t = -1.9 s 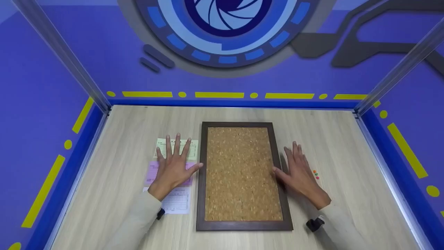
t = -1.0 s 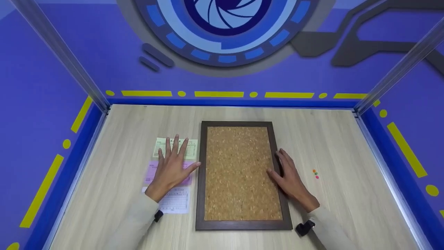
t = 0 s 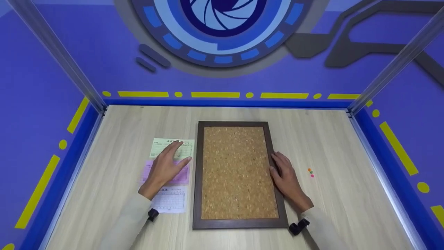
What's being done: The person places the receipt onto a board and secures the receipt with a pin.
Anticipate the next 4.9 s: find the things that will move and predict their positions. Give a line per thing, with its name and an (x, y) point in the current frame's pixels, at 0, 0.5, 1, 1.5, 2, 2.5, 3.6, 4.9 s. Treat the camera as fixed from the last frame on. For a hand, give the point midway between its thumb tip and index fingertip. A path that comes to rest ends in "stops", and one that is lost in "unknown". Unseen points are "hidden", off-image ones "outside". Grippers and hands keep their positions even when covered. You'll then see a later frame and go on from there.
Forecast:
left hand: (189, 152) (183, 152) (174, 151) (164, 150) (158, 148) stops

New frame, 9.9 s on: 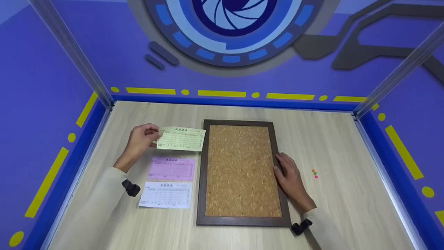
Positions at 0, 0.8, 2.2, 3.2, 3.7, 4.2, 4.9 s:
light green paper receipt: (180, 139) (185, 140) (193, 143) (202, 144) (204, 145) (207, 146) (213, 148)
left hand: (165, 135) (169, 137) (177, 139) (184, 139) (188, 140) (189, 141) (196, 142)
right hand: (277, 163) (277, 163) (277, 163) (270, 159) (261, 158) (254, 159) (242, 159)

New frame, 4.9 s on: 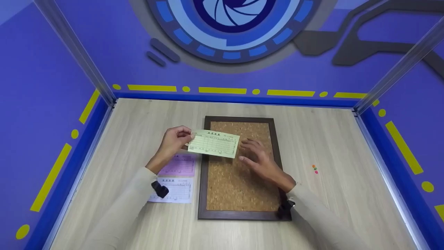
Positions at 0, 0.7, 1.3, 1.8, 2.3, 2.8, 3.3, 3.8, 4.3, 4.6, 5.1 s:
light green paper receipt: (214, 144) (219, 143) (229, 143) (235, 142) (238, 143) stops
left hand: (197, 138) (202, 139) (210, 139) (217, 139) (220, 140) stops
right hand: (242, 154) (239, 153) (249, 154) (257, 154) (260, 154) (260, 154) (261, 152) stops

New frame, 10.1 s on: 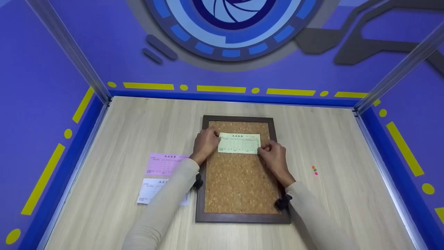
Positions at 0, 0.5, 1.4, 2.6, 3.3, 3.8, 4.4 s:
right hand: (263, 152) (263, 151) (274, 158) (297, 161) (307, 164) (311, 168) (310, 171)

